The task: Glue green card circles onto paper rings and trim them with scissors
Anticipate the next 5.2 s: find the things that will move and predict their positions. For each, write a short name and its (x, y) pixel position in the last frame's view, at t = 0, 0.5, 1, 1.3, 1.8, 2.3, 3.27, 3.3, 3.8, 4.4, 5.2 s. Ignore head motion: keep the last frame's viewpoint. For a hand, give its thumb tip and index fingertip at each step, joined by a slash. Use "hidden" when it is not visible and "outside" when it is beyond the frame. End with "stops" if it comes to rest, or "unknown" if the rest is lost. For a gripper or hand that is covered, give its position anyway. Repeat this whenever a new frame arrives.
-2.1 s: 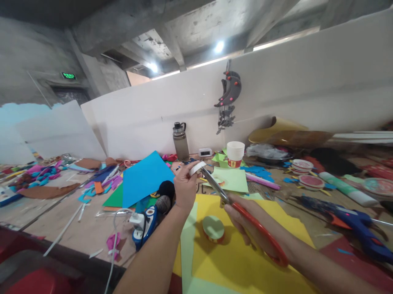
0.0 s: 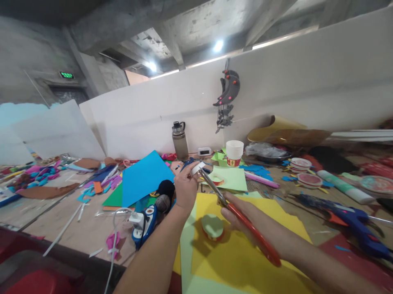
red-handled scissors: (233, 210) (237, 202) (237, 202) (237, 202) (237, 202) (238, 203) (238, 203) (238, 203) (236, 204) (240, 207) (248, 224)
white paper ring with green card circle: (198, 168) (197, 168) (196, 168) (196, 169) (196, 169) (196, 169) (196, 169) (196, 169) (196, 169) (193, 170) (226, 193)
left hand: (197, 172)/(200, 162) (200, 167)/(199, 163) (200, 167)/(200, 163) (201, 168)/(201, 163) (201, 169)/(201, 163) (201, 168)/(201, 163) (202, 168)/(201, 163) (202, 168)/(201, 163) (201, 168)/(201, 164) (195, 166)/(194, 163) (233, 192)/(231, 192)
right hand: (218, 211)/(225, 213) (222, 199)/(232, 211) (223, 199)/(232, 213) (224, 200)/(233, 215) (224, 200)/(234, 215) (224, 200)/(231, 214) (223, 199)/(232, 214) (223, 199)/(233, 214) (220, 202)/(231, 213) (241, 209)/(239, 206) (235, 188)/(235, 192)

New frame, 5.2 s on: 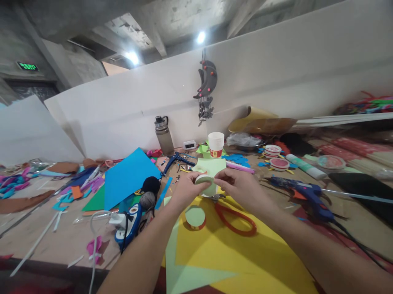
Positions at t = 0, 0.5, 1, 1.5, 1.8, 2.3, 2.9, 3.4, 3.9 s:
red-handled scissors: (225, 211) (225, 211) (220, 208) (214, 189) (214, 184) stops
white paper ring with green card circle: (206, 185) (206, 186) (185, 171) (163, 165) (172, 168) (174, 169) stops
left hand: (211, 183)/(211, 183) (212, 182)/(211, 182) (186, 163)/(186, 163) (166, 157)/(164, 157) (175, 160)/(173, 160) (177, 163)/(175, 162) (179, 163)/(178, 162) (182, 163)/(179, 163) (179, 161)/(178, 162)
right hand: (213, 179)/(214, 184) (211, 181)/(215, 183) (233, 205)/(225, 200) (224, 196)/(211, 181) (223, 188)/(211, 173) (225, 187)/(213, 172) stops

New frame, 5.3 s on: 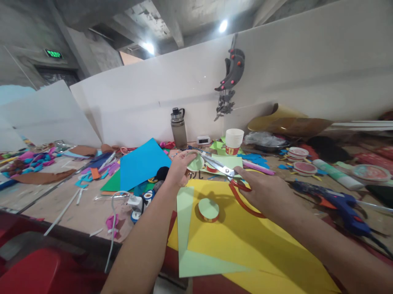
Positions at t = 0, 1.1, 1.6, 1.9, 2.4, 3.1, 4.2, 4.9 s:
red-handled scissors: (233, 178) (232, 177) (236, 177) (239, 174) (242, 170) (241, 173) (238, 174) (242, 171)
white paper ring with green card circle: (195, 162) (196, 163) (193, 160) (200, 162) (226, 170) (203, 161) (208, 161) (222, 167)
left hand: (200, 152)/(198, 152) (200, 153)/(199, 153) (197, 152)/(196, 152) (202, 155)/(199, 153) (225, 163)/(217, 157) (203, 158)/(200, 158) (195, 152)/(206, 155) (216, 159)/(224, 153)
right hand: (244, 183)/(234, 169) (244, 182)/(236, 169) (242, 180)/(238, 170) (236, 176)/(233, 171) (227, 177)/(234, 166) (231, 175)/(233, 171) (228, 176)/(230, 174) (231, 172)/(232, 170)

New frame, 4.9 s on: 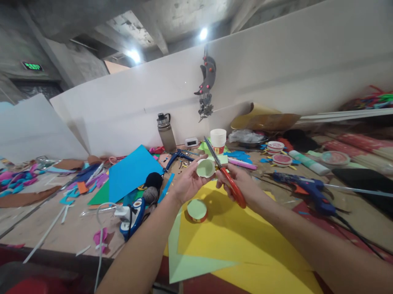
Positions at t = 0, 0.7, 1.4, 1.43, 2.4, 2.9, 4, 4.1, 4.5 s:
red-handled scissors: (223, 171) (227, 169) (225, 174) (225, 174) (218, 185) (218, 185) (214, 189) stops
white paper ring with green card circle: (206, 168) (209, 171) (191, 164) (191, 164) (193, 164) stops
left hand: (200, 161)/(207, 155) (201, 164)/(209, 158) (183, 157)/(190, 154) (183, 157)/(190, 154) (183, 156)/(194, 150) stops
right hand: (214, 172)/(216, 171) (216, 170)/(218, 167) (214, 178)/(219, 180) (214, 177)/(220, 182) (208, 186)/(212, 192) (208, 185)/(211, 192) (207, 192)/(206, 188) (206, 192)/(205, 188) (206, 192)/(210, 192)

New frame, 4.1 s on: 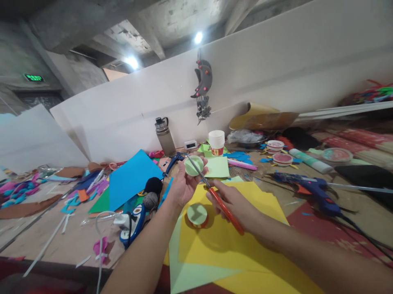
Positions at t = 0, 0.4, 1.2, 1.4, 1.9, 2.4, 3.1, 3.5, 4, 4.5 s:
red-handled scissors: (213, 193) (214, 194) (214, 193) (214, 193) (218, 190) (220, 189) (221, 189) (221, 189) (220, 189) (219, 194)
white paper ring with green card circle: (193, 166) (194, 166) (194, 167) (194, 167) (185, 165) (182, 162) (182, 162) (183, 163) (182, 163) (180, 160)
left hand: (181, 159)/(192, 153) (182, 160)/(193, 152) (181, 160)/(191, 152) (181, 160)/(190, 152) (177, 158)/(184, 152) (177, 160)/(183, 152) (177, 161)/(184, 153) (179, 162)/(186, 154) (178, 162)/(185, 155) (175, 162)/(182, 153)
right hand: (205, 197)/(205, 192) (205, 197)/(210, 196) (204, 196)/(207, 194) (205, 197)/(208, 194) (207, 193)/(211, 195) (210, 188)/(215, 197) (209, 187)/(215, 199) (210, 187)/(214, 199) (208, 189)/(214, 202) (208, 194)/(216, 204)

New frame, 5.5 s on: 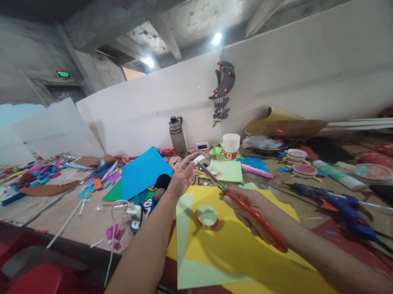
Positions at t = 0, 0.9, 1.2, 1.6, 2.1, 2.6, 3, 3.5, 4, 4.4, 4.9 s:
red-handled scissors: (233, 197) (229, 196) (230, 193) (233, 186) (238, 181) (239, 180) (245, 180) (246, 181) (245, 179) (239, 180) (236, 186)
white paper ring with green card circle: (199, 160) (197, 160) (191, 165) (193, 168) (201, 174) (222, 189) (223, 191) (221, 191) (220, 192) (215, 182) (194, 168)
left hand: (195, 160)/(201, 153) (195, 160)/(200, 152) (187, 154)/(193, 156) (197, 163)/(193, 162) (206, 168)/(204, 169) (231, 189)/(229, 189) (229, 190)/(229, 189) (231, 190)/(227, 188) (231, 192)/(225, 190) (225, 180)/(221, 178) (201, 163)/(198, 163)
right hand: (219, 194)/(226, 205) (218, 205)/(221, 203) (229, 194)/(225, 187) (236, 190)/(232, 177) (230, 184)/(231, 173) (228, 185)/(232, 172) (229, 185)/(233, 170) (228, 185)/(232, 172) (230, 187)/(232, 178) (225, 185)/(229, 175) (236, 188)/(228, 179)

